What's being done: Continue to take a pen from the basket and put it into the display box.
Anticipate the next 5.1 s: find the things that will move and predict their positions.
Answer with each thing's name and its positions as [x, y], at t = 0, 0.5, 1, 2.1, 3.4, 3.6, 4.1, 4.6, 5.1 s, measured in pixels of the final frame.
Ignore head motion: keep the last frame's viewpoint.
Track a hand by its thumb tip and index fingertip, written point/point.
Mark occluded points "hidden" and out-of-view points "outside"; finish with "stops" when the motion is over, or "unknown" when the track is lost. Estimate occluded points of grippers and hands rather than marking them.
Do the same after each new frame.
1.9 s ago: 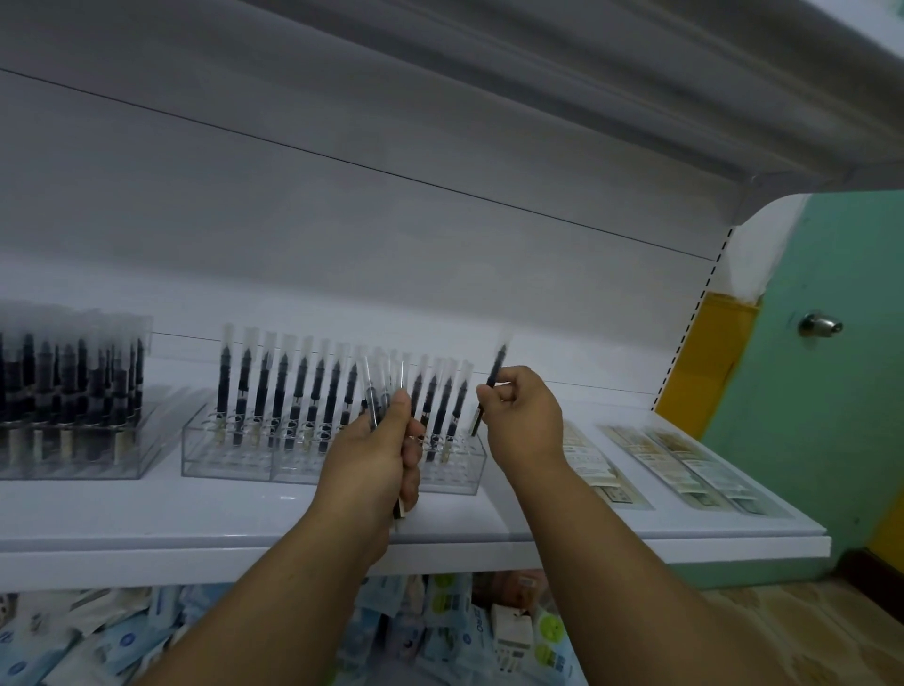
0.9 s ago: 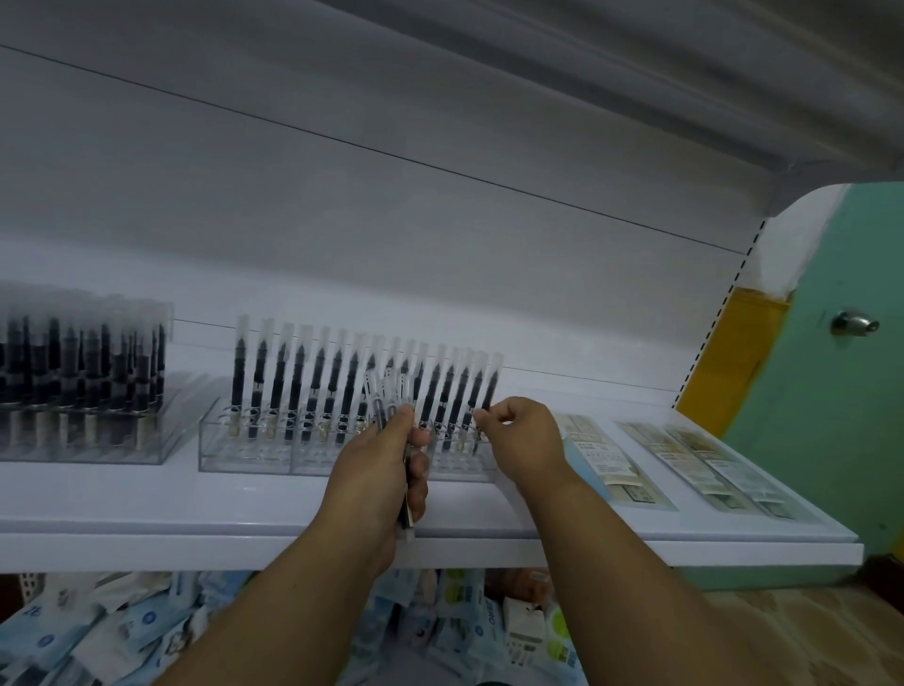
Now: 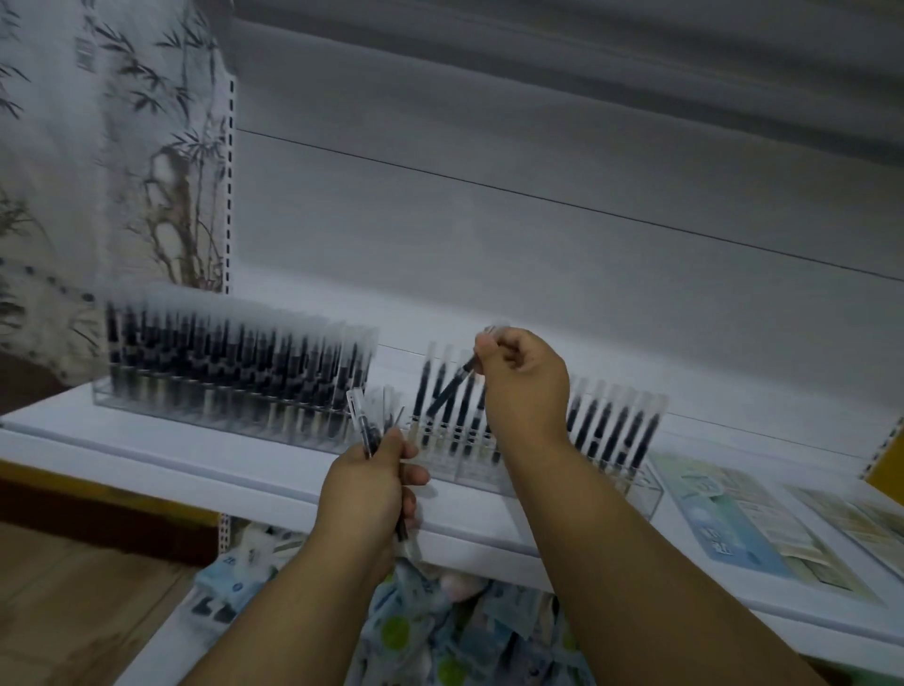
black pen with clear cap: [455, 385] [417, 401] hidden hidden hidden hidden hidden hidden hidden
black pen with clear cap: hidden hidden hidden hidden [456, 380] [453, 379] [450, 402] hidden hidden
black pen with clear cap: hidden hidden hidden hidden hidden hidden [396, 430] [503, 389] [482, 388]
left hand: [397, 427]/[419, 451] [391, 420]/[418, 444] [394, 418]/[422, 437] [408, 410]/[447, 442] [404, 423]/[422, 448] [403, 421]/[423, 445] [419, 418]/[437, 443] [444, 461]/[437, 423] [446, 471]/[443, 437]
right hand: [486, 335]/[479, 345] [414, 366]/[435, 394] [470, 323]/[482, 321] [425, 359]/[423, 351] [470, 337]/[477, 307] [464, 335]/[471, 308] [447, 349]/[456, 326] [525, 332]/[557, 331] [481, 334]/[502, 331]

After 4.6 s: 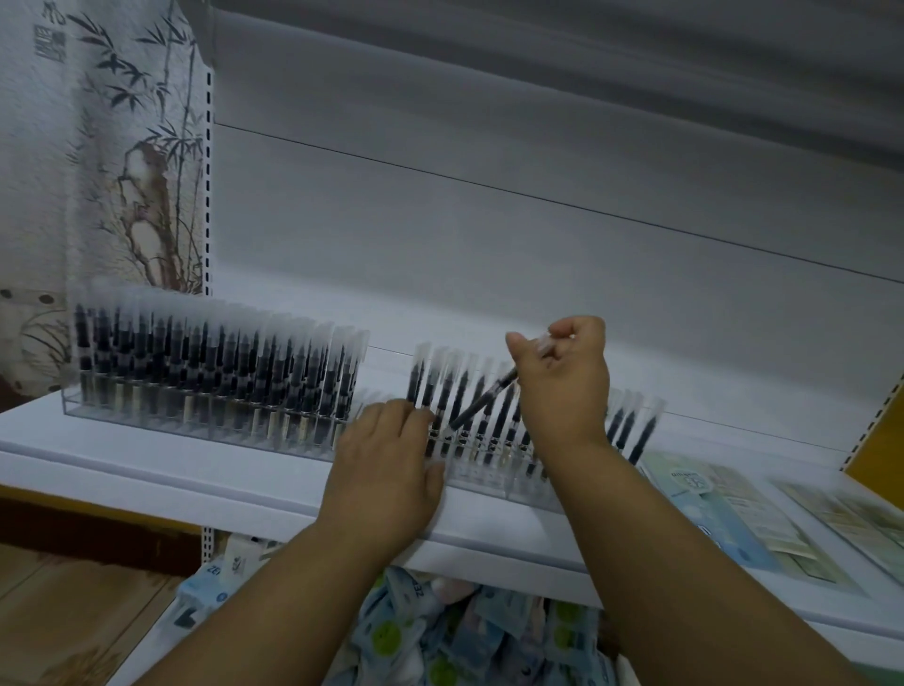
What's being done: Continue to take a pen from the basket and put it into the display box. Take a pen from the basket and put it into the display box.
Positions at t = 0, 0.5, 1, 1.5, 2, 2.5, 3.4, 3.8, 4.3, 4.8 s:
black pen with clear cap: [494, 390] [473, 390] [471, 408] [467, 422] hidden hidden hidden hidden hidden hidden
left hand: [435, 466]/[427, 427] [437, 475]/[434, 440] [427, 480]/[432, 444] [422, 485]/[432, 442] [303, 515]/[303, 462] outside outside outside outside outside
right hand: [517, 333]/[549, 331] [472, 335]/[493, 331] [475, 349]/[470, 349] [471, 366]/[467, 354] [369, 415]/[368, 392] outside outside outside outside outside

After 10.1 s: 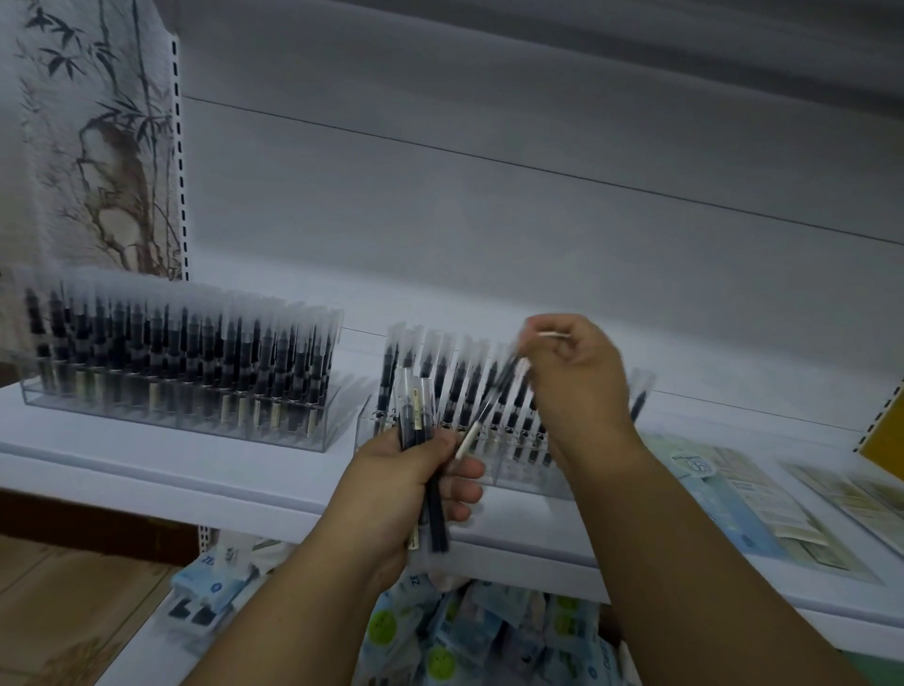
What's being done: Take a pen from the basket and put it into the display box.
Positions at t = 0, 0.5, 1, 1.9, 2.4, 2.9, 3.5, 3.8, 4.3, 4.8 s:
bunch of black pens with clear caps: [422, 461] [415, 464] [427, 462] [455, 475] [442, 462] [446, 467] [442, 468] [448, 463] [467, 473] [427, 453]
black pen with clear cap: hidden hidden hidden [465, 475] [542, 374] [521, 376] [529, 368] [503, 391] hidden hidden
black pen with clear cap: hidden hidden hidden hidden hidden hidden hidden hidden [481, 467] [549, 371]
left hand: [447, 434]/[458, 441] [440, 438]/[448, 442] [451, 437]/[462, 437] [482, 440]/[493, 452] [469, 424]/[480, 443] [464, 407]/[488, 449] [470, 422]/[483, 449] [474, 410]/[492, 446] [486, 405]/[518, 452] [440, 398]/[464, 426]
right hand: [535, 334]/[531, 328] [526, 333]/[522, 336] [500, 338]/[494, 333] [458, 411]/[456, 397] [569, 325]/[575, 312] [534, 325]/[537, 323] [551, 317]/[556, 318] [515, 357]/[509, 353] [485, 397]/[479, 394] [597, 308]/[602, 308]

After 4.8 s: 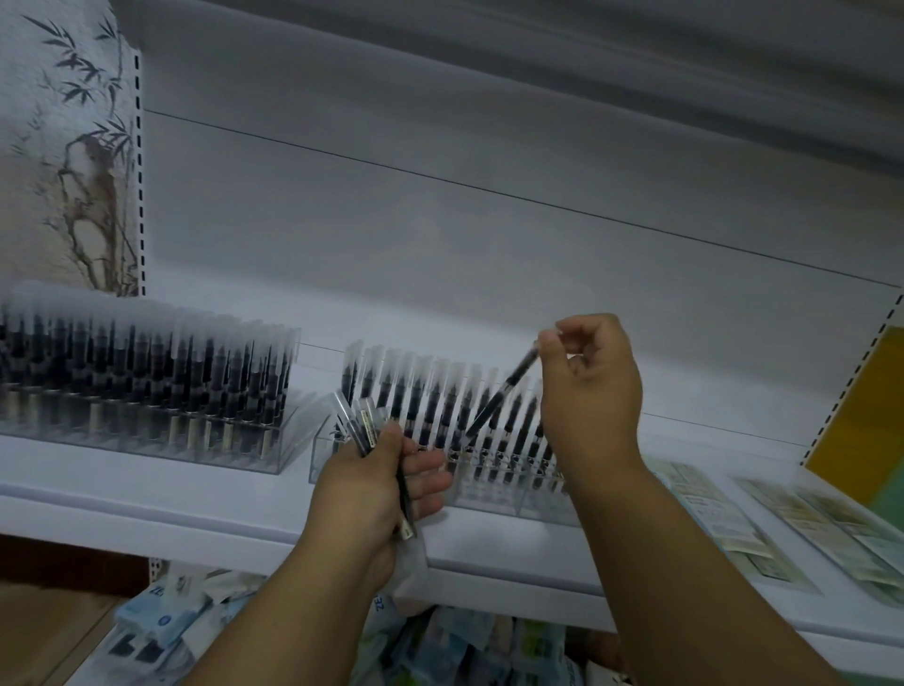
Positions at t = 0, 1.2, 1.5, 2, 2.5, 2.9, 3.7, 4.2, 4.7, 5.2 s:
bunch of black pens with clear caps: [381, 474] [388, 459] [403, 458] [412, 464] [428, 464] [441, 459] [430, 481] [436, 475] hidden hidden
black pen with clear cap: hidden [440, 446] [466, 413] [523, 397] [509, 412] hidden hidden hidden hidden hidden
black pen with clear cap: hidden hidden hidden hidden hidden hidden [553, 399] [511, 427] hidden hidden
black pen with clear cap: hidden hidden hidden hidden hidden hidden hidden hidden [492, 437] [555, 416]
left hand: [397, 417]/[420, 446] [402, 415]/[425, 416] [425, 407]/[444, 423] [431, 417]/[457, 432] [443, 416]/[472, 440] [473, 453]/[497, 438] [454, 445]/[482, 457] [450, 427]/[481, 443] [452, 408]/[491, 427] [476, 434]/[502, 461]
right hand: [549, 330]/[554, 330] [467, 455]/[465, 441] [528, 384]/[522, 402] [543, 334]/[550, 360] [511, 363]/[524, 376] [508, 357]/[501, 351] [598, 348]/[609, 336] [532, 385]/[524, 367] [535, 420]/[535, 425] [596, 378]/[635, 377]

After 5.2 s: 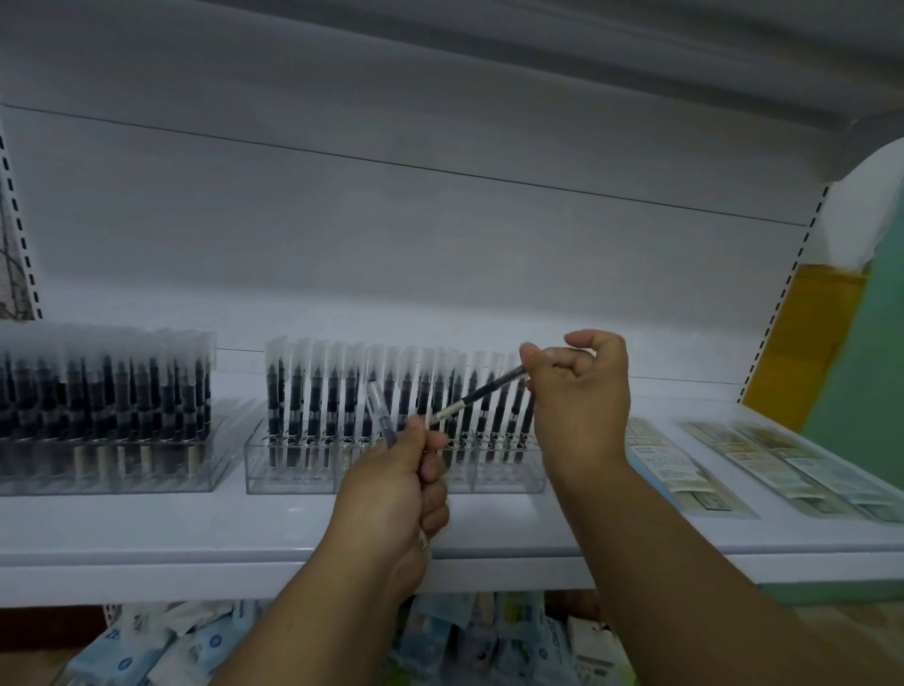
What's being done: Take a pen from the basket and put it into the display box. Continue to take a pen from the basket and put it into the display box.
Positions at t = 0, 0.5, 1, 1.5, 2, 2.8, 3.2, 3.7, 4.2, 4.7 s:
black pen with clear cap: [490, 388] [490, 383] [473, 406] hidden hidden hidden hidden hidden hidden hidden
black pen with clear cap: [398, 460] [399, 460] [407, 451] [511, 383] [496, 394] [492, 399] [486, 419] hidden hidden hidden
left hand: [415, 418]/[444, 441] [425, 430]/[445, 452] [434, 425]/[452, 448] [454, 432]/[458, 445] [452, 442]/[451, 432] [436, 484]/[445, 450] [432, 482]/[444, 447] [88, 561]/[95, 503] unknown
right hand: [528, 345]/[565, 339] [494, 329]/[517, 328] [475, 353]/[479, 339] [555, 333]/[564, 326] [504, 355]/[506, 346] [514, 359]/[506, 354] [503, 377]/[493, 361] [179, 440]/[175, 399] outside outside

